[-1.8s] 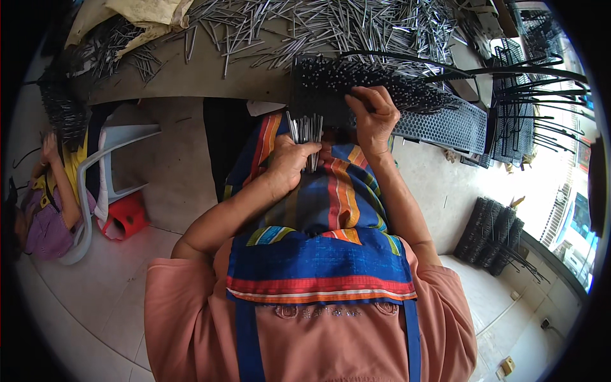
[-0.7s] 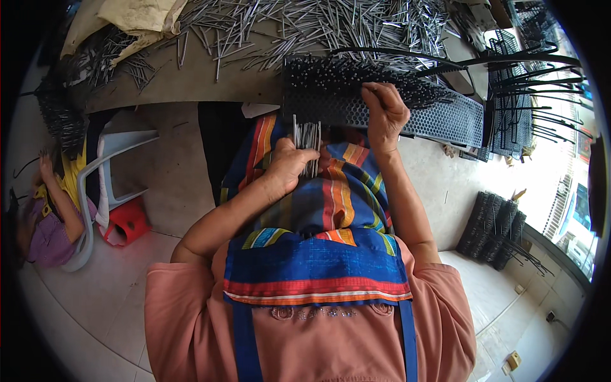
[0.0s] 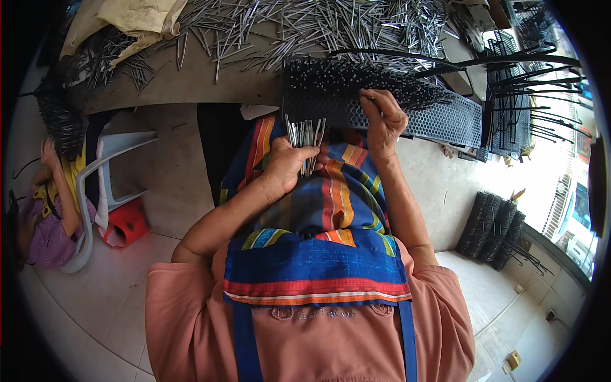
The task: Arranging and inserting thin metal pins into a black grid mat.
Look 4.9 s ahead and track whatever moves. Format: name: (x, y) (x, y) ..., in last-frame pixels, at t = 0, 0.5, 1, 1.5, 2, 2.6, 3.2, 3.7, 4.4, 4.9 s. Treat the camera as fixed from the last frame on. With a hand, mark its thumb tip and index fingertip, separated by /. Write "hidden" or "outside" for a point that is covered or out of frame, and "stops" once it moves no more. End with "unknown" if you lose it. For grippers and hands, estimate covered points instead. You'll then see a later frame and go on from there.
bundle of thin metal pins: (306, 141) (308, 140) (312, 134) (326, 138) (318, 142) (319, 139) (318, 134) (315, 137) (313, 138) (310, 133)
left hand: (317, 149)/(322, 142) (320, 149)/(324, 142) (324, 144)/(328, 136) (341, 145)/(343, 136) (329, 151)/(332, 145) (330, 149)/(333, 144) (332, 143)/(335, 135) (329, 146)/(332, 139) (325, 148)/(330, 142) (322, 143)/(326, 136)
right hand: (366, 99)/(364, 92) (355, 98)/(357, 92) (353, 96)/(352, 88) (343, 131)/(343, 131) (383, 98)/(383, 93) (375, 99)/(374, 92) (376, 102)/(378, 98) (380, 112)/(380, 112) (382, 101)/(386, 95) (379, 108)/(382, 105)

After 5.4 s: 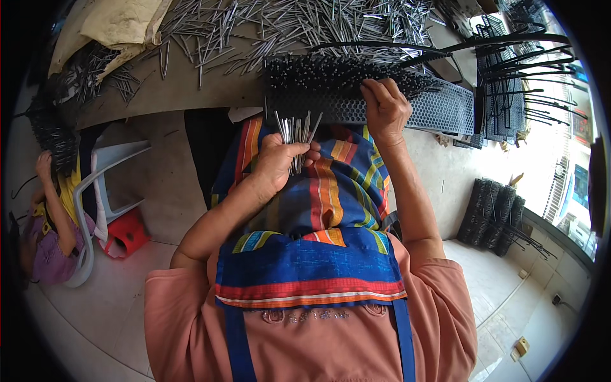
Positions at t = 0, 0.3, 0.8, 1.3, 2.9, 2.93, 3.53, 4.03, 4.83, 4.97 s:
bundle of thin metal pins: (297, 136) (295, 133) (291, 144) (268, 142) (271, 137) (271, 138) (273, 135) (281, 139) stops
left hand: (307, 146)/(312, 137) (308, 142)/(311, 133) (303, 152)/(308, 146) (278, 145)/(282, 137) (281, 144)/(286, 136) (282, 144)/(286, 136) (285, 135)/(286, 129) (290, 141)/(294, 132) stops
right hand: (366, 86)/(367, 82) (360, 97)/(361, 91) (305, 125)/(306, 124) (300, 90)/(298, 85) (305, 89)/(304, 85) (303, 91)/(302, 86) (294, 114)/(296, 112) (321, 87)/(322, 84) (303, 111)/(306, 103) (302, 106)/(302, 101)

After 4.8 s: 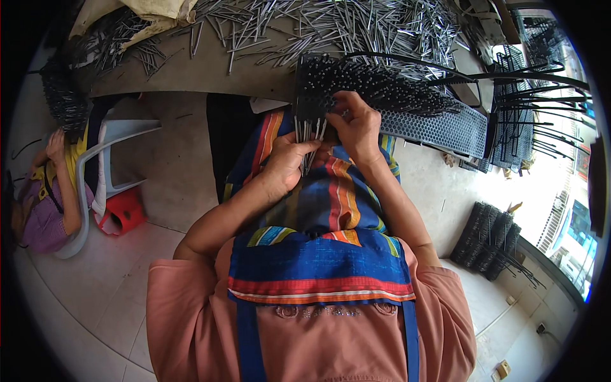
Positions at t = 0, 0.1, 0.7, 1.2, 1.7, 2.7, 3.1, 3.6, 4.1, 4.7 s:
bundle of thin metal pins: (308, 138) (307, 139) (315, 134) (308, 134) (312, 135) (329, 136) (322, 141) (323, 138) (321, 133) (323, 128)
left hand: (320, 142)/(324, 134) (317, 143)/(321, 134) (326, 137)/(332, 130) (314, 135)/(319, 132) (318, 137)/(322, 134) (333, 132)/(341, 135) (325, 139)/(331, 139) (326, 141)/(331, 138) (326, 138)/(330, 132) (326, 131)/(332, 125)
right hand: (332, 113)/(337, 105) (333, 108)/(334, 103) (333, 123)/(334, 121) (353, 98)/(357, 94) (347, 90)/(351, 86) (342, 119)/(341, 121) (376, 100)/(377, 97) (371, 99)/(373, 96) (364, 102)/(364, 96) (356, 98)/(355, 93)

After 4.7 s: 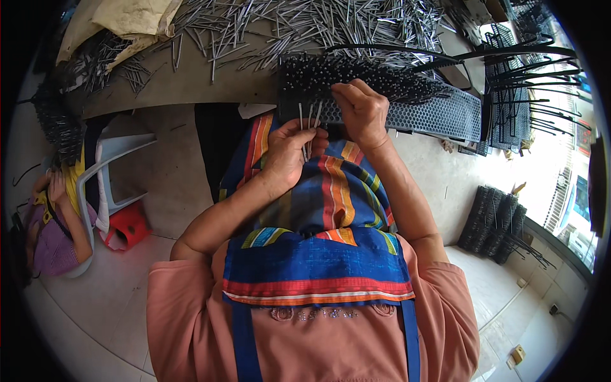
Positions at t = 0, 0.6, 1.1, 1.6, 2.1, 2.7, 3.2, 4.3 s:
bundle of thin metal pins: (308, 127) (316, 131) (320, 135) (313, 132) (323, 131) (324, 133) (326, 135) hidden
left hand: (312, 130)/(317, 123) (325, 135)/(331, 131) (328, 135)/(335, 131) (322, 132)/(329, 128) (330, 134)/(337, 130) (331, 136)/(339, 132) (333, 138)/(341, 133) (341, 124)/(345, 119)
right hand: (337, 93)/(336, 88) (337, 120)/(336, 118) (369, 90)/(368, 89) (363, 94)/(363, 90) (352, 94)/(354, 90) (352, 96)/(353, 91) (357, 94)/(358, 86) (371, 94)/(372, 89)

